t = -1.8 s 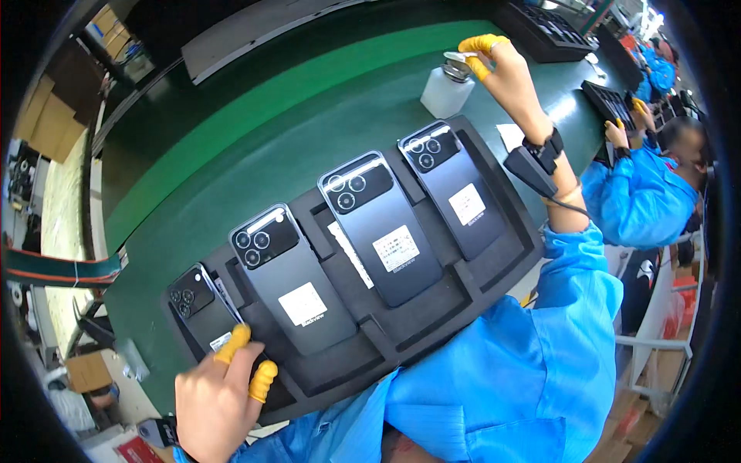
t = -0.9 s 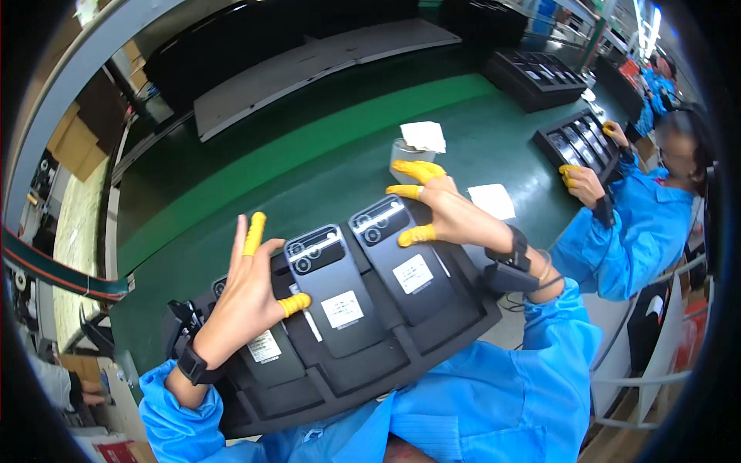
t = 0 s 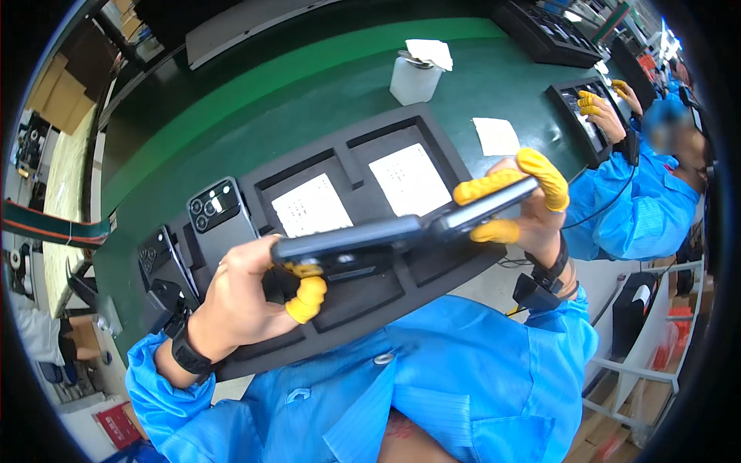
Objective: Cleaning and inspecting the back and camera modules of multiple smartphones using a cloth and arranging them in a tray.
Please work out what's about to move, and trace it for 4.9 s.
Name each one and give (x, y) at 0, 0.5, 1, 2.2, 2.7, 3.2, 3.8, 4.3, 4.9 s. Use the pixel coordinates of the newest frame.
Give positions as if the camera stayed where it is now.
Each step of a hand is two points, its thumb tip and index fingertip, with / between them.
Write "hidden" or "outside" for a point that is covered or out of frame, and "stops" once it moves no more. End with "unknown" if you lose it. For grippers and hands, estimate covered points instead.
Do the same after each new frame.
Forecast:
dark blue smartphone: (480, 211) (440, 176) (393, 168) (432, 152) (428, 126) (468, 126) (404, 165) (366, 174) (366, 174)
dark blue smartphone: (347, 245) (331, 211) (336, 201) (337, 199) (298, 167) (272, 205) (315, 199) (286, 185) (286, 185)
left hand: (321, 286)/(308, 255) (315, 240)/(285, 179) (341, 205)/(310, 124) (281, 175)/(302, 179) (233, 149)/(268, 153) (209, 166)/(240, 160) (285, 195)/(294, 200) (381, 285)/(395, 213) (206, 314)/(160, 208)
right hand: (469, 249)/(492, 166) (447, 189)/(496, 86) (384, 169)/(389, 90) (453, 106)/(432, 98) (472, 96)/(424, 96) (512, 113)/(476, 95) (429, 150)/(419, 91) (435, 130)/(422, 115) (269, 175)/(233, 123)

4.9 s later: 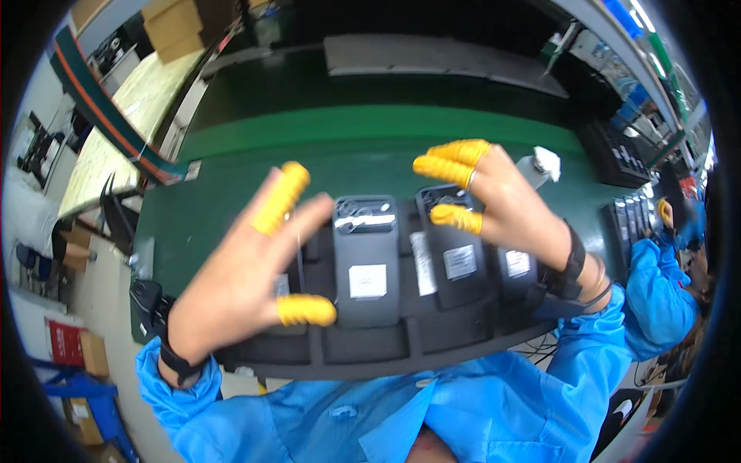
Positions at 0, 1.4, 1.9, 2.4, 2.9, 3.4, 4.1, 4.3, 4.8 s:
dark green-gray smartphone: (367, 262) (378, 319) (347, 290) (351, 265) (343, 261) (338, 264) (378, 236) (383, 220) (418, 223)
dark gray smartphone: (287, 284) (258, 345) (251, 312) (267, 293) (282, 283) (284, 286) (260, 255) (265, 245) (245, 269)
left hand: (327, 320)/(321, 203) (252, 358)/(204, 324) (245, 332)/(183, 263) (260, 280)/(215, 206) (299, 269)/(250, 194) (266, 242)/(265, 197) (217, 227)/(225, 206) (216, 234)/(237, 228) (220, 228)/(255, 215)
right hand: (438, 219)/(427, 165) (412, 328)/(378, 287) (379, 312)/(369, 242) (342, 263)/(361, 169) (323, 267)/(341, 165) (329, 227)/(341, 180) (397, 192)/(377, 200) (418, 183)/(393, 196) (433, 176)/(405, 197)

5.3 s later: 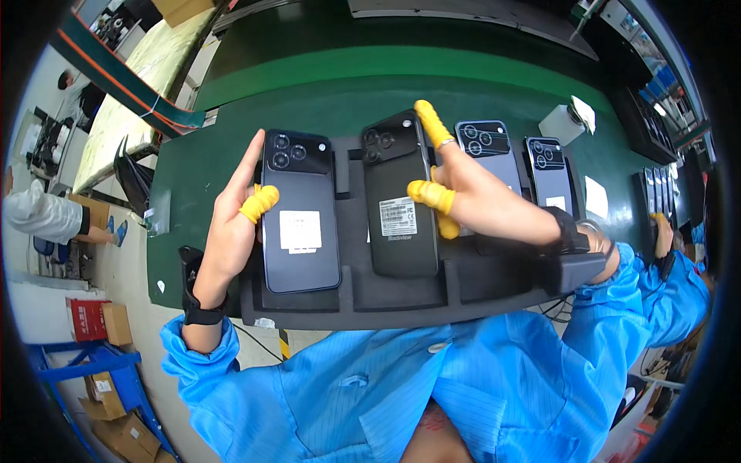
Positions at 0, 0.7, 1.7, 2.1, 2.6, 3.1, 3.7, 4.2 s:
dark blue smartphone: (489, 162) (489, 162) (489, 162) (489, 162) (489, 162) (489, 162) (463, 178) (455, 182)
dark gray smartphone: (299, 212) (301, 195) stops
black foam tray: (434, 231) (438, 219) (440, 185) (433, 186) (418, 205) (390, 215) (395, 211) (397, 218)
left hand: (270, 191)/(258, 132) (235, 242)/(230, 224) (204, 231)/(186, 194) (191, 240)/(179, 193) (203, 244)/(185, 207) (221, 234)/(207, 206) (220, 235)/(216, 214) (228, 238)/(214, 213)
right hand: (409, 193)/(417, 120) (582, 223)/(586, 207) (586, 223)/(593, 201) (577, 203)/(584, 175) (557, 193)/(563, 167) (520, 212)/(530, 167) (476, 258)/(495, 213) (468, 273)/(472, 210)

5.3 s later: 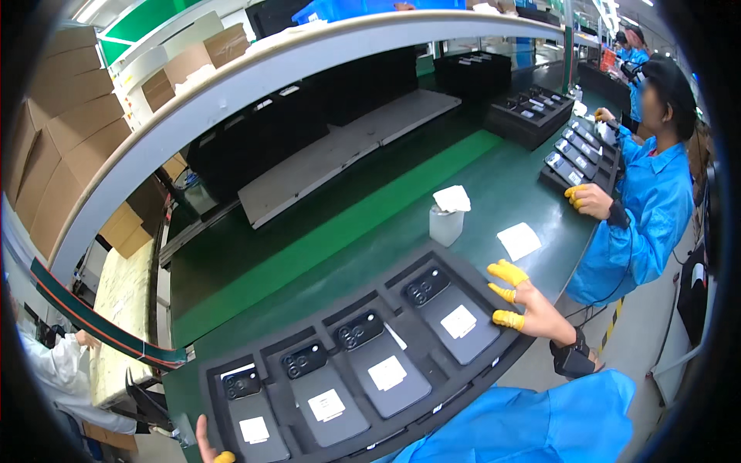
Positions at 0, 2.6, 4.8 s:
black foam tray: (353, 376) (304, 277) (304, 277)
right hand: (494, 318)/(489, 287) (657, 252)/(639, 151) (669, 286)/(683, 170)

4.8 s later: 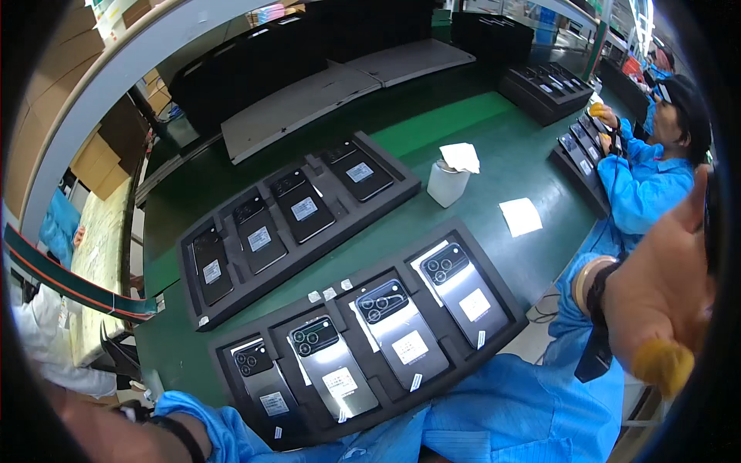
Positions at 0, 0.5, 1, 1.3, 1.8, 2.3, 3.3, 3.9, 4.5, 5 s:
white cleaning cloth: (460, 157) (460, 157) (460, 157) (460, 157) (460, 157) (460, 157) (452, 154) (442, 96) (337, 178) (349, 157)
blue smartphone with small tab sticker: (463, 294) (463, 294) (463, 294) (463, 294) (465, 298) (465, 296) (454, 274) stops
blue smartphone with small tab sticker: (402, 335) (402, 335) (402, 335) (401, 333) (405, 337) (403, 333) (384, 305) stops

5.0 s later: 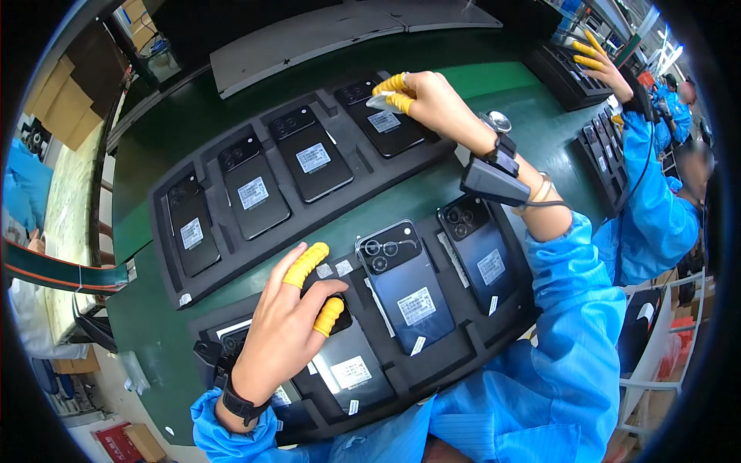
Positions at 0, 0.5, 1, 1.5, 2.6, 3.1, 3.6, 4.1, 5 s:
white cleaning cloth: (381, 102) (386, 125) (383, 102) (393, 127) (317, 141) (313, 198) (302, 126) (310, 188) (207, 184)
left hand: (327, 312)/(341, 289) (331, 315)/(341, 291) (329, 317)/(341, 293) (325, 320)/(343, 296) (340, 313)/(348, 294) (340, 313)/(346, 293) (335, 312)/(344, 291) (346, 315)/(350, 295) (374, 356)/(395, 343)
right hand: (388, 101)/(381, 93) (399, 128)/(388, 123) (400, 108)/(395, 101) (406, 127)/(393, 123) (333, 138)/(320, 134) (325, 183)/(311, 181) (311, 121)/(304, 114) (324, 175)/(314, 175) (222, 173)/(216, 167)

